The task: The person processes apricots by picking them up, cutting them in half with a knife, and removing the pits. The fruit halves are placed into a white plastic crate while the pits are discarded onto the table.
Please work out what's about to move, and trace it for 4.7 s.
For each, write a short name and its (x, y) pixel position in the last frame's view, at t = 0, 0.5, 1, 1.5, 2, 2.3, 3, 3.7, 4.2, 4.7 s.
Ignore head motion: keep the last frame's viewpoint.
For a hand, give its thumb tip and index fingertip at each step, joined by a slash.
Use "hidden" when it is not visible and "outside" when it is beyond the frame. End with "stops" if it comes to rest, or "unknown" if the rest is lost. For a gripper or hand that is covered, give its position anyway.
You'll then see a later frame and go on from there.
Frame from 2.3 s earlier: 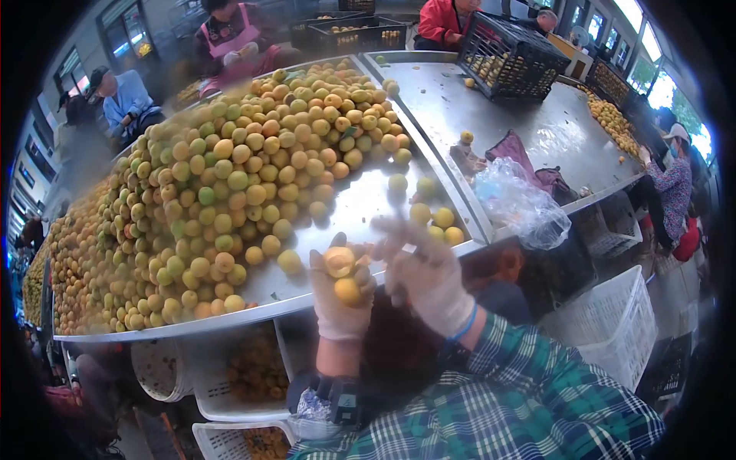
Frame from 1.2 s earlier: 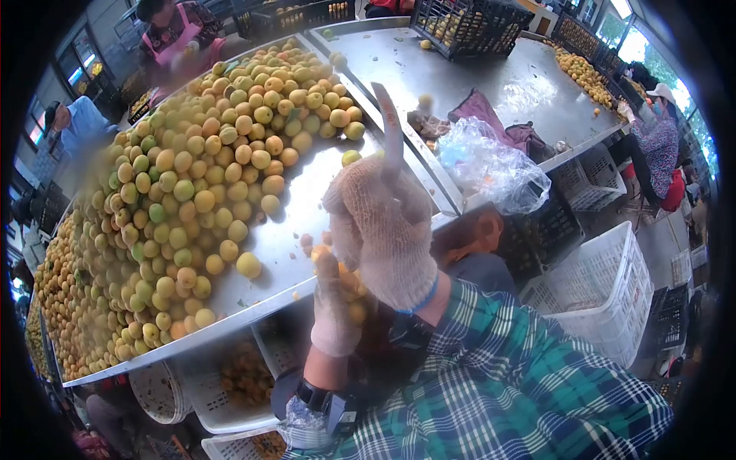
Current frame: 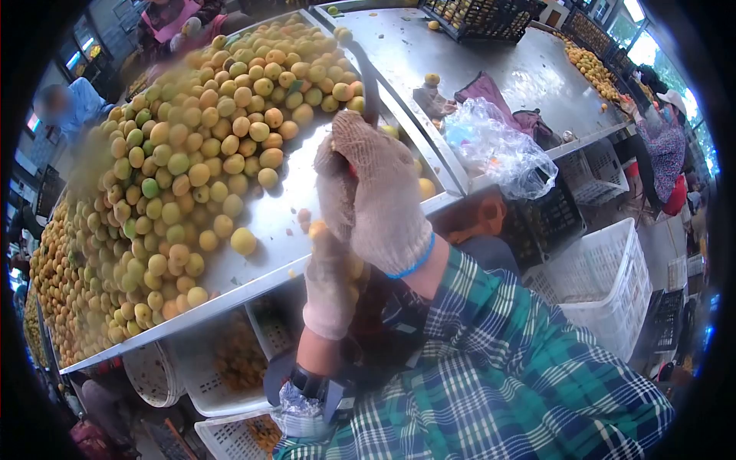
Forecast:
red-handled pitting knife: (366, 121) (369, 156) (358, 177) (340, 218) (371, 222) (384, 208) (405, 211) (423, 318) (417, 350) (404, 338)
halved yellow-orange apricot: (354, 274) (346, 286) (310, 262) (305, 238) (189, 295) (206, 360) hidden hidden hidden hidden
yellow-orange apricot: hidden hidden hidden hidden hidden hidden (214, 247) (372, 326) (384, 350) (389, 360)
left hand: (330, 242)/(339, 224) (309, 249)/(348, 239) (283, 221)/(309, 225) (273, 224)/(313, 214) (138, 293)/(176, 268) (184, 334)/(187, 344) (217, 247)/(210, 240) (339, 311)/(371, 299) (346, 350)/(385, 321) (355, 364)/(382, 342)
right hand: (338, 147)/(330, 165) (370, 120)/(354, 154) (324, 183)/(330, 178) (311, 233)/(318, 226) (354, 199)/(354, 195) (380, 185)/(370, 182) (402, 199)/(387, 193) (428, 347)/(431, 289) (427, 374)/(436, 312) (411, 364)/(412, 311)

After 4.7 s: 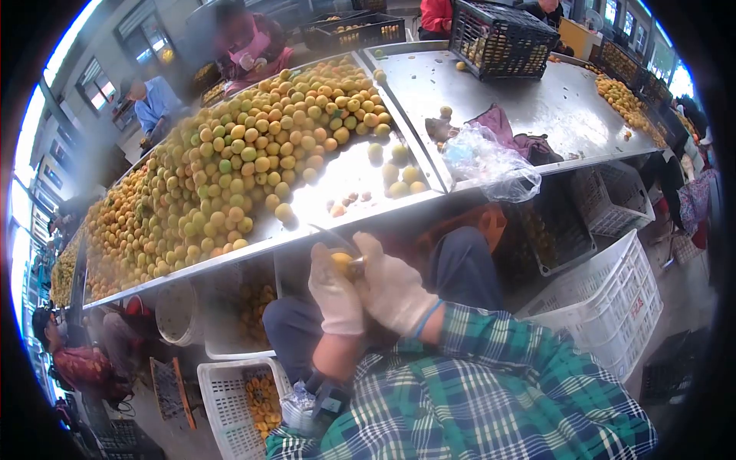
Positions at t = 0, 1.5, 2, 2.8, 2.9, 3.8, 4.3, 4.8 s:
red-handled pitting knife: (353, 250) (344, 264) (352, 269) (365, 265) (368, 267) (367, 270) (373, 258) (382, 243)
yellow-orange apricot: (340, 263) (329, 251) (330, 249) (362, 257) (365, 260) (371, 266) (365, 275) (358, 263)
left hand: (315, 250)/(340, 253) (311, 251)/(337, 246) (308, 244)/(337, 240) (376, 248)/(366, 250) (385, 257)/(370, 260) (384, 267)/(378, 256) (359, 258)/(368, 262) (348, 259)/(356, 260)
right hand: (356, 273)/(361, 231) (347, 282)/(357, 235) (354, 286)/(360, 240) (369, 282)/(377, 250) (372, 284)/(381, 259) (372, 291)/(366, 274) (371, 295)/(367, 284) (363, 258)/(371, 267)

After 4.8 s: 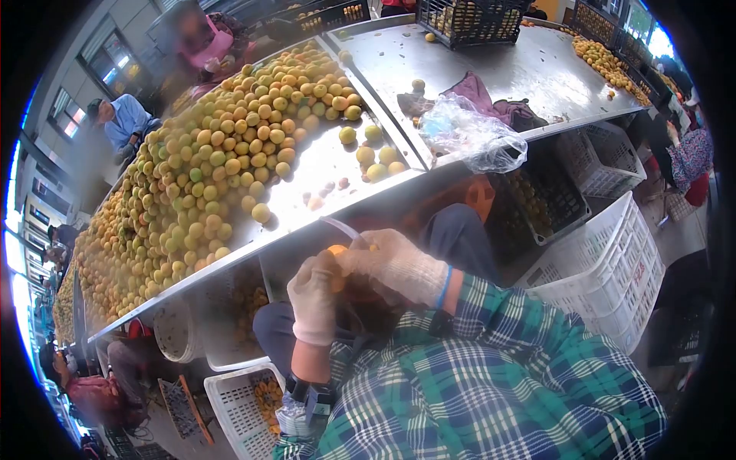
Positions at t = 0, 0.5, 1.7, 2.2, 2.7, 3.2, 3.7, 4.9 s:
red-handled pitting knife: (359, 239) (361, 246) (417, 166) (412, 193) (408, 198) (361, 253) (381, 240) (363, 195)
yellow-orange apricot: (337, 262) (342, 270) (375, 266) (376, 267) (358, 256) (350, 272) (316, 276) hidden
left hand: (326, 259)/(336, 258) (322, 257)/(338, 254) (360, 261)/(367, 243) (346, 245)/(374, 245) (316, 232)/(362, 235) (309, 237)/(359, 241) (296, 244)/(318, 264) (268, 209)/(255, 217)
right hand: (340, 259)/(351, 266) (345, 262)/(352, 267) (403, 150)/(392, 160) (422, 148)/(415, 163) (422, 148)/(420, 166) (344, 264)/(345, 252) (359, 223)/(362, 234) (364, 202)/(355, 197)

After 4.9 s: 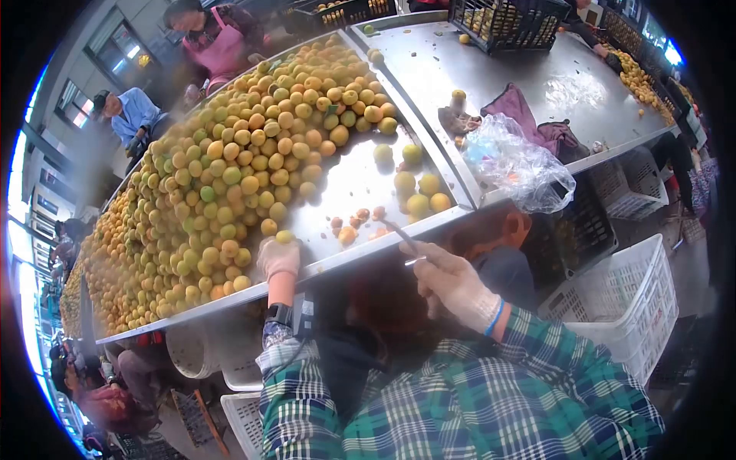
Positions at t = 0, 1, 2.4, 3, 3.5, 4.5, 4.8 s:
red-handled pitting knife: (416, 253) (368, 333) (365, 349) (367, 335) (372, 343) hidden hidden
yellow-green apricot: (284, 238) (358, 366) (335, 356) (342, 360) (349, 358) (250, 402) (231, 408)
left hand: (293, 238)/(277, 245) (329, 357)/(359, 328) (292, 340)/(332, 318) (331, 352)/(334, 310) (325, 355)/(339, 314) (248, 397)/(257, 383) (244, 410)/(239, 397)
right hand: (419, 264)/(405, 252) (383, 351)/(375, 306) (373, 368)/(384, 315) (372, 355)/(379, 305) (378, 363)/(384, 309) (274, 379)/(260, 344) (259, 382)/(244, 349)

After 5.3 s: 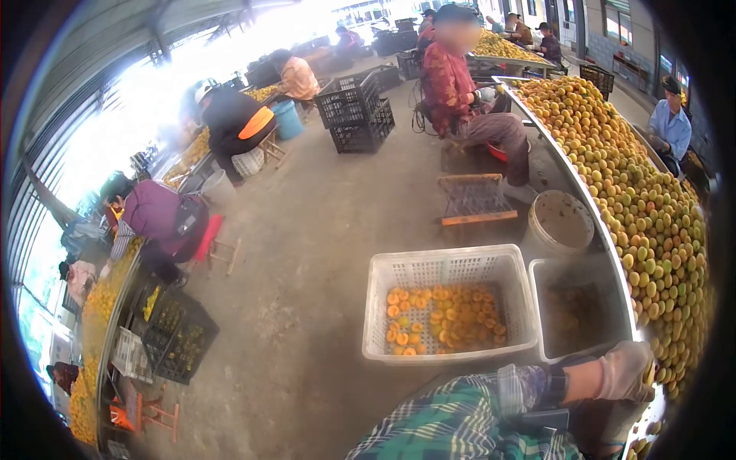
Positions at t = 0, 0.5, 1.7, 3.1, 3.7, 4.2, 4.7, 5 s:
yellow-green apricot: (650, 373) (642, 400) hidden (654, 416) (628, 432) (628, 448) (639, 433) (642, 431)
left hand: (639, 398)/(638, 371) (631, 424)/(639, 387) (628, 405)/(638, 376) (657, 396)/(663, 398) (647, 409)/(644, 422) unknown
right hand: (631, 382)/(647, 373) (632, 397)/(648, 387) (649, 416)/(649, 400) unknown

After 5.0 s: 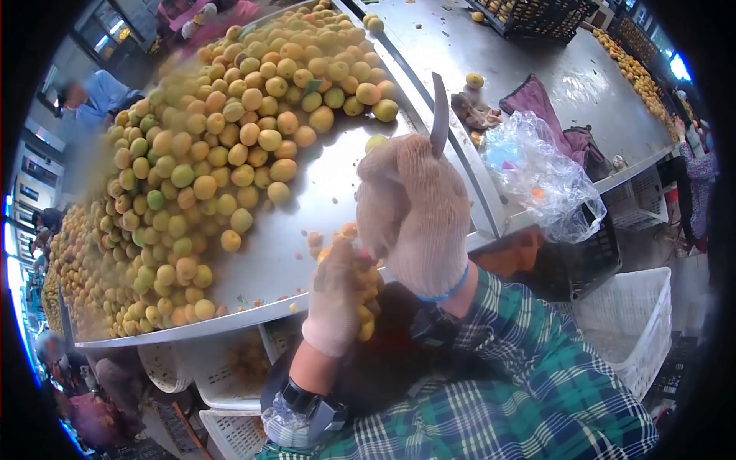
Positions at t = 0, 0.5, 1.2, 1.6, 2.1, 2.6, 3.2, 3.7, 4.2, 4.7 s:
red-handled pitting knife: (428, 161) (384, 190) (349, 229) (303, 287) (353, 241) (358, 224) (381, 214) (388, 192) (378, 166) (310, 236)
yellow-green apricot: (367, 299) (354, 314) (305, 289) (292, 308) (255, 307) (188, 350) hidden hidden hidden hidden
small yellow apricot: (231, 240) (231, 240) (231, 240) (231, 240) (231, 240) (231, 240) (231, 240) (231, 240) (233, 239) (288, 262)
left hand: (342, 245)/(365, 251) (328, 256)/(359, 275) (258, 249)/(312, 252) (243, 257)/(301, 250) (233, 270)/(252, 260) (163, 335)/(173, 322) (229, 452)/(237, 452) (165, 331)/(173, 323) (247, 239)/(229, 235) (287, 258)/(296, 228)
right hand: (402, 148)/(367, 174) (402, 137)/(374, 170) (322, 207)/(310, 204) (292, 293)/(277, 275) (323, 218)/(322, 219) (348, 188)/(339, 196) (362, 187)/(358, 187) (376, 163)/(379, 176) (369, 161)/(357, 168) (314, 260)/(314, 220)

